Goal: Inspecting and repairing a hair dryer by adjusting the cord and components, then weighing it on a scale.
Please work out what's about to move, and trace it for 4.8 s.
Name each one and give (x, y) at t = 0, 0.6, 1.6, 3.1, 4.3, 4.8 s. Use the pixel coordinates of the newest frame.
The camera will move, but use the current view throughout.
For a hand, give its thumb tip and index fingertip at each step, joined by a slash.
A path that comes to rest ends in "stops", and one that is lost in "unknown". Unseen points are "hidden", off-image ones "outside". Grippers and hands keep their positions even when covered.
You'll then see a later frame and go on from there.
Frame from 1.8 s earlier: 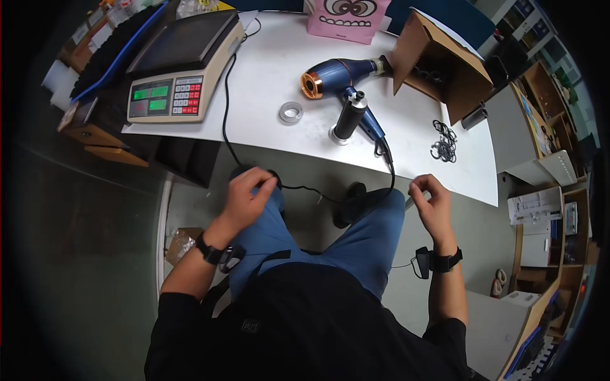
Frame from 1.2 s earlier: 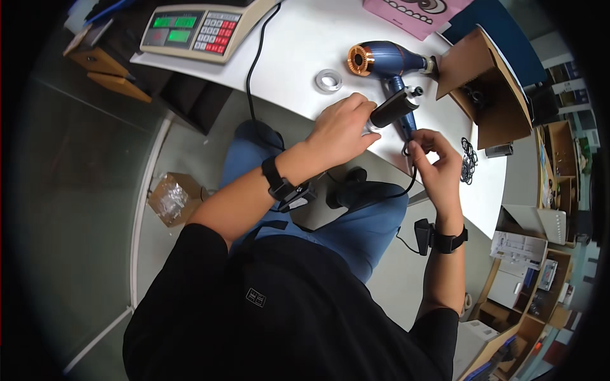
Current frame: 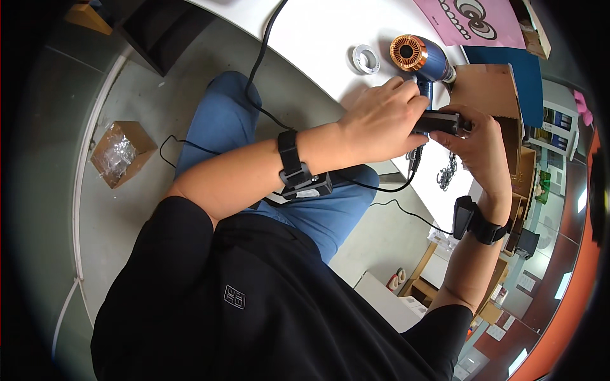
stack of black retaining rings: (445, 122) (448, 122) (435, 115) (444, 199) (414, 243) (414, 238)
left hand: (423, 137)/(418, 109) (428, 135)/(426, 110) (410, 127)/(416, 104) (416, 170)/(433, 128) (395, 257)/(421, 225) (394, 252)/(419, 219)
right hand: (437, 136)/(446, 116) (435, 134)/(441, 113) (421, 130)/(432, 114) (427, 204)/(430, 171) (398, 252)/(410, 218) (399, 246)/(409, 216)

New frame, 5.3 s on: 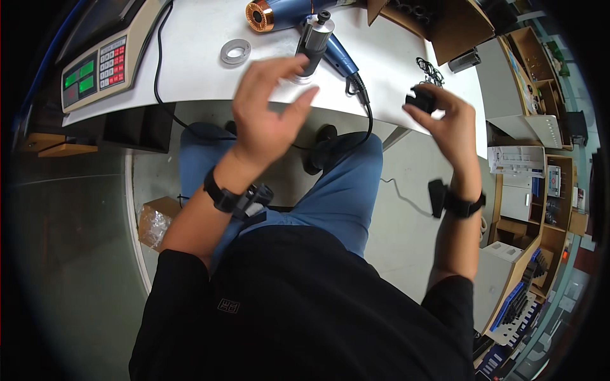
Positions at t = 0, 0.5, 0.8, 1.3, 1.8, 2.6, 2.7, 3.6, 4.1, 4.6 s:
stack of black retaining rings: (421, 99) (393, 73) (393, 73) (385, 74) stops
stack of black retaining rings: (312, 57) (312, 57) (312, 57) (312, 57) (316, 52) (321, 41) (321, 41) (377, 142) (403, 161) (415, 128)
left hand: (325, 103)/(314, 65) (324, 79)/(306, 38) (324, 80)/(306, 39) (320, 77)/(306, 47) (325, 72)/(313, 61) (336, 63)/(319, 56) (336, 63)/(319, 56) (328, 64)/(312, 49) (325, 65)/(308, 54) (323, 61)/(309, 50)
right hand: (408, 108)/(416, 89) (393, 83)/(395, 69) (392, 85)/(394, 67) (364, 65)/(367, 47) (328, 65)/(330, 52) (328, 60)/(328, 39) (328, 59)/(328, 39) (363, 163)/(356, 122) (388, 174)/(376, 139) (397, 134)/(402, 112)

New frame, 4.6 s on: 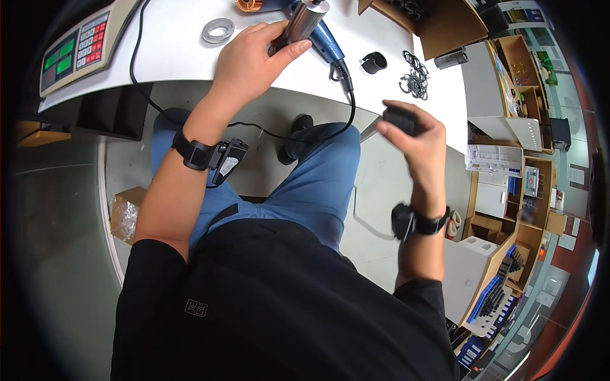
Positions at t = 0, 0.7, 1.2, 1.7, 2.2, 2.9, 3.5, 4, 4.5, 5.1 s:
stack of black retaining rings: (401, 120) (394, 86) (392, 88) hidden hidden (389, 87) stops
stack of black retaining rings: (280, 43) (280, 43) (280, 43) (306, 52) (307, 48) (305, 25) (296, 32) (310, 30) outside (350, 163)
left hand: (311, 46)/(297, 34) (315, 50)/(299, 33) (314, 53)/(299, 27) (327, 13)/outside (348, 15)/outside (304, 33)/outside (295, 56)/(290, 39) (306, 55)/(301, 39) (305, 57)/(295, 31) (345, 166)/(370, 138)
right hand: (383, 124)/(388, 103) (389, 98)/(393, 84) (399, 100)/(402, 81) (321, 60)/(328, 42) (302, 57)/(310, 40) (322, 40)/(326, 27) (295, 49)/(315, 30) (307, 49)/(330, 31) (343, 31)/(348, 9) (314, 170)/(312, 148)

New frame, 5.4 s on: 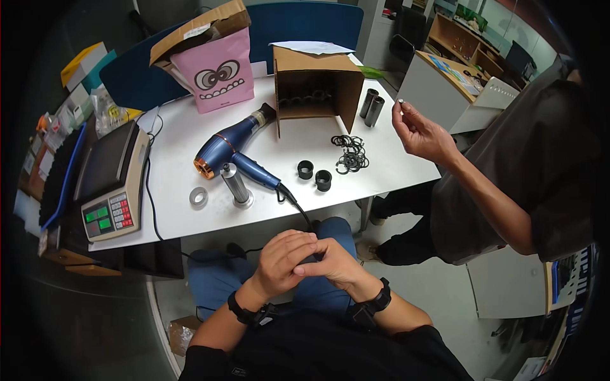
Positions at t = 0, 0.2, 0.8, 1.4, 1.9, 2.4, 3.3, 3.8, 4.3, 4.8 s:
stack of black retaining rings: (310, 259) (311, 262) (316, 268) (319, 272) (321, 275) (321, 272) (323, 267) (323, 269) (325, 272) (358, 252)
left hand: (313, 261)/(316, 244) (319, 266)/(319, 248) (322, 274)/(324, 256) (324, 279)/(325, 261) (326, 281)/(327, 263) (322, 277)/(328, 259) (326, 271)/(329, 254) (327, 271)/(329, 255) (327, 276)/(330, 258) (281, 265)/(300, 270)
right hand: (295, 270)/(291, 261) (300, 273)/(294, 264) (308, 282)/(300, 273) (308, 287)/(301, 276) (311, 288)/(304, 278) (311, 287)/(307, 277) (313, 282)/(306, 270) (314, 283)/(307, 271) (314, 286)/(306, 274) (350, 264)/(342, 252)

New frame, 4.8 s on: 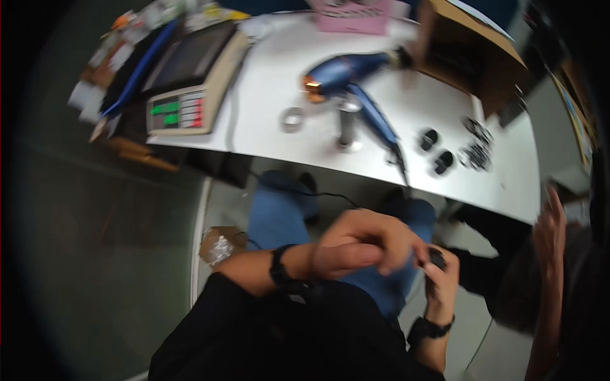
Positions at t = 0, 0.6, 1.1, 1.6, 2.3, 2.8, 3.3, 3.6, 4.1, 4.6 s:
stack of black retaining rings: (436, 258) hidden hidden hidden hidden hidden hidden hidden (422, 259) (420, 251)
left hand: (372, 261)/(386, 269) (372, 313)/(395, 340) (403, 297)/(422, 320) (402, 301)/(427, 322) (219, 304)/(303, 380) (340, 343)/outside (309, 326)/(365, 364) (278, 311)/(342, 340) (346, 215)/(346, 229) (283, 215)/(288, 203)
right hand: (424, 268)/(420, 248) (381, 248)/(381, 227) (361, 247)/(360, 227) (351, 248)/(351, 229) (405, 274)/(405, 256) (401, 274)/(402, 257) (400, 272)/(402, 256) (402, 273)/(404, 256) (410, 263)/(412, 248) (410, 256)/(411, 242)

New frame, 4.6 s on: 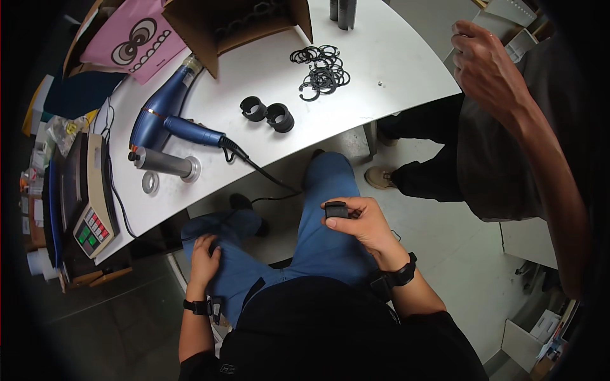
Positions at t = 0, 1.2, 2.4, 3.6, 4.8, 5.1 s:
stack of black retaining rings: (335, 211) (347, 209) (343, 211) (330, 218) (283, 254) (282, 253)
left hand: (219, 250)/(217, 237) (202, 234)/(192, 229) (191, 251)/(184, 255) (242, 271)/(241, 267) unknown
right hand: (326, 222)/(322, 207) (338, 218)/(334, 205) (333, 222)/(330, 208) (318, 233)/(315, 210) (274, 274)/(266, 237) (277, 274)/(268, 236)

